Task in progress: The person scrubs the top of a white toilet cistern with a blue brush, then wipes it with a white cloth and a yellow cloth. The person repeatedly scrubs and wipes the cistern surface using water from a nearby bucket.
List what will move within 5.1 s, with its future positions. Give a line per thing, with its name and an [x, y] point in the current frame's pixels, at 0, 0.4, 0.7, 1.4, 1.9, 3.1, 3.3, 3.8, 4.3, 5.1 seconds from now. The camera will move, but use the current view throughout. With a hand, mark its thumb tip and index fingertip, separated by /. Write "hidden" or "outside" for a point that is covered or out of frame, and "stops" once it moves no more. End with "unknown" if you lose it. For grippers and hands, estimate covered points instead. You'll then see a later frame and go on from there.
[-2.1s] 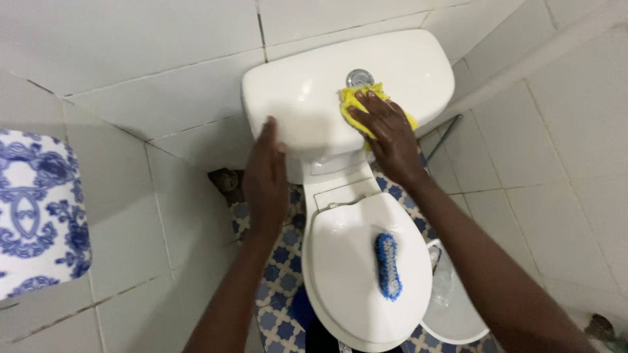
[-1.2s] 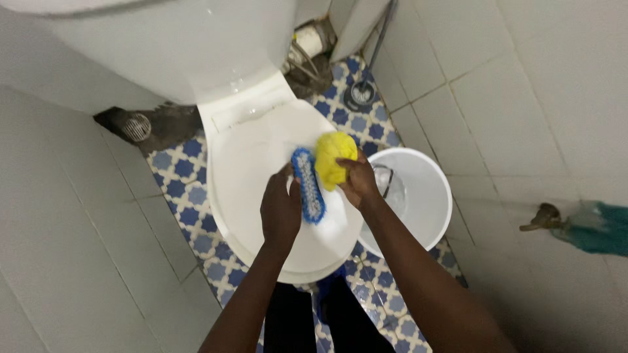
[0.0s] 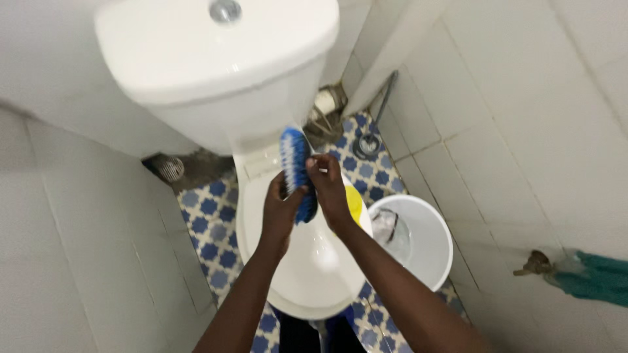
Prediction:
blue scrub brush: [297, 174] [274, 44] [264, 31] [263, 31] outside outside [280, 0] outside outside outside
left hand: [302, 188]/[292, 172] [263, 75]/[257, 53] [213, 15]/outside [220, 20]/outside [218, 22]/outside [216, 24]/outside [214, 21]/outside [213, 19]/outside [213, 23]/outside [213, 25]/outside
right hand: [313, 164]/[312, 160] [257, 28]/outside [256, 49]/[250, 4] [257, 54]/[249, 13] [269, 4]/outside outside [271, 22]/outside [269, 6]/outside outside [311, 7]/outside

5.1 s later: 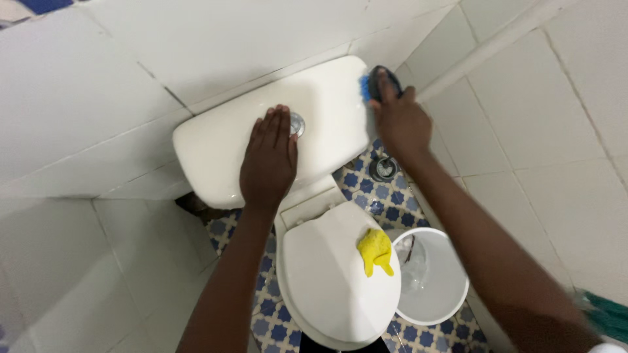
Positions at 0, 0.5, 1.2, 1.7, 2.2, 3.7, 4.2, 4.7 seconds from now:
blue scrub brush: [384, 90] [383, 113] [358, 100] [314, 125] [281, 140] [262, 118] [293, 85] [296, 79]
left hand: [294, 138]/[284, 111] [294, 135]/[284, 109] [289, 139]/[280, 113] [261, 151]/[242, 125] [293, 179]/[240, 124] [296, 176]/[237, 122] [298, 180]/[235, 118] [298, 180]/[230, 119]
right hand: [371, 106]/[386, 77] [376, 125]/[391, 98] [353, 109]/[360, 85] [312, 136]/[312, 109] [286, 149]/[271, 111] [272, 126]/[262, 93] [279, 109]/[276, 78] [283, 98]/[285, 63]

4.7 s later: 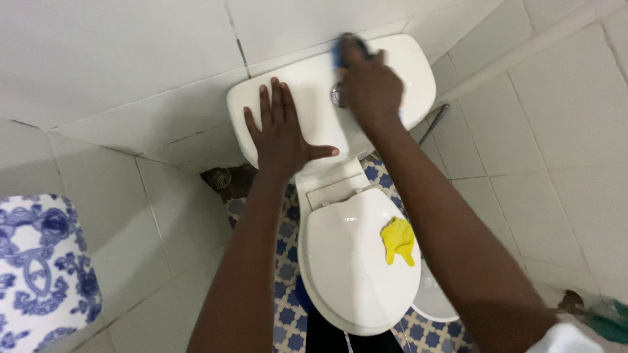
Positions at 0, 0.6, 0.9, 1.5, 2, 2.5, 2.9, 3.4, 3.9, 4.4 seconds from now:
blue scrub brush: [353, 56] [390, 75] [392, 120] [330, 113] [263, 133] [248, 144] [333, 115] [393, 91] [381, 75] [391, 64]
left hand: [339, 157]/[281, 88] [339, 162]/[284, 89] [334, 159]/[280, 90] [259, 149]/[233, 131] [197, 141]/[230, 125] [181, 130]/[215, 119] [289, 120]/[258, 98] [341, 110]/[317, 74] [352, 114]/[324, 74] [352, 115]/[325, 73]
right hand: [338, 73]/[345, 39] [365, 89]/[381, 57] [366, 137]/[384, 105] [318, 139]/[319, 113] [266, 140]/[256, 109] [256, 164]/[239, 128] [328, 136]/[332, 99] [395, 103]/[408, 73] [378, 89]/[389, 58] [379, 81]/[389, 50]

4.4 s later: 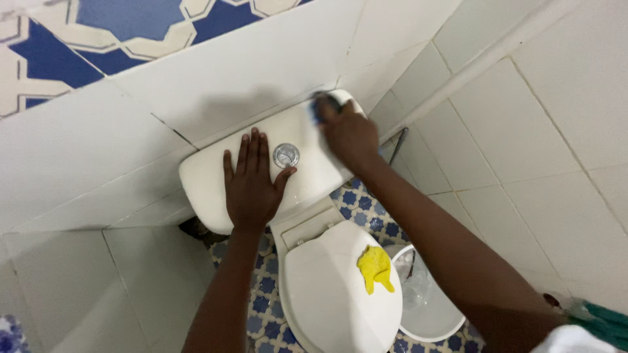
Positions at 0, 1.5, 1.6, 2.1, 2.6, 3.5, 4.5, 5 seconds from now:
blue scrub brush: [327, 110] [352, 133] [375, 118] [343, 166] [371, 132] [342, 175] [348, 97] [340, 101]
left hand: [295, 168]/[263, 134] [296, 166]/[270, 134] [299, 167]/[271, 134] [299, 167]/[271, 133] [295, 165]/[271, 136] [340, 181]/[351, 152] [295, 148]/[281, 128] [296, 143]/[284, 120]
right hand: [319, 127]/[322, 98] [346, 143]/[358, 116] [358, 136]/[371, 109] [339, 177]/[349, 145] [360, 144]/[374, 124] [349, 148]/[330, 155] [361, 114]/[351, 90] [339, 119]/[336, 90]

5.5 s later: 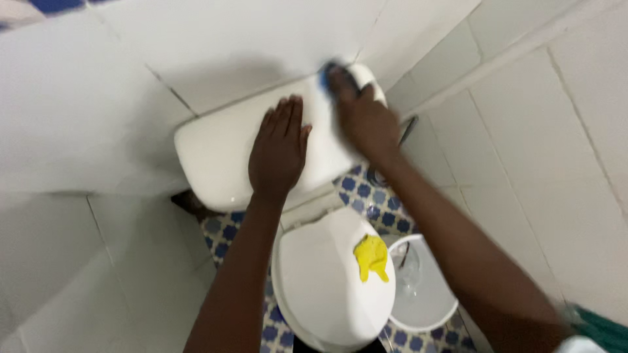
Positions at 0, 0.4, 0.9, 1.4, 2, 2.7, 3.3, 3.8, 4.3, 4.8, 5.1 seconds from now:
blue scrub brush: [339, 83] [371, 77] [362, 80] [323, 134] [330, 164] [261, 193] [246, 162] [320, 123] [318, 149] [314, 138] [347, 107]
left hand: [309, 126]/[296, 97] [307, 128]/[289, 96] [307, 130]/[286, 95] [294, 133]/[274, 99] [292, 148]/[267, 116] [227, 163]/[192, 144] [218, 176]/[206, 151] [268, 148]/[246, 122] [283, 167]/[256, 119] [290, 169]/[245, 109] [292, 168]/[250, 112]
right hand: [350, 101]/[355, 68] [365, 95]/[374, 59] [354, 97]/[363, 61] [325, 163]/[317, 125] [329, 188]/[328, 149] [280, 191]/[265, 168] [256, 181]/[238, 150] [311, 145]/[307, 105] [336, 165]/[320, 126] [311, 165]/[308, 124] [328, 128]/[337, 97]

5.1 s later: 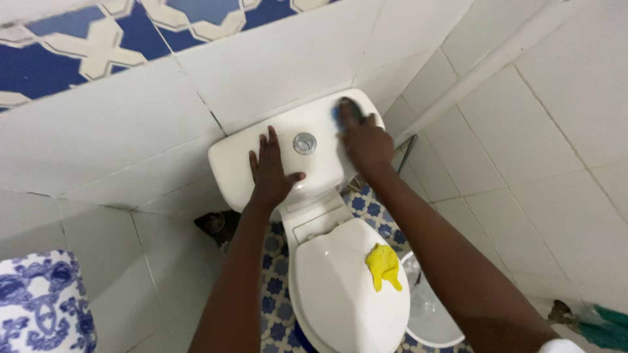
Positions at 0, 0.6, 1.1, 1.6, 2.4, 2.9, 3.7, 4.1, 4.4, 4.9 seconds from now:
blue scrub brush: [348, 116] [363, 117] [427, 214] [462, 307] [387, 271] [387, 271] [387, 271] [387, 271] [387, 271] hidden
white cloth with dark trim: [413, 272] [413, 272] [413, 272] [413, 272] [406, 263] [410, 261] [516, 324] [580, 342] outside outside
left hand: [306, 175]/[269, 129] [317, 166]/[285, 128] [318, 166]/[284, 128] [446, 285]/[441, 257] [426, 282]/[414, 270] [412, 272]/[403, 263] [478, 296]/[473, 286] [583, 340]/[566, 322] outside/[617, 319] outside/[580, 315]
right hand: [334, 137]/[340, 111] [357, 135]/[358, 104] [418, 206]/[434, 190] [458, 299]/[460, 295] [404, 276]/[399, 270] [397, 257]/[396, 250] [539, 310]/[531, 305] [586, 325]/[560, 308] outside/[605, 322] outside

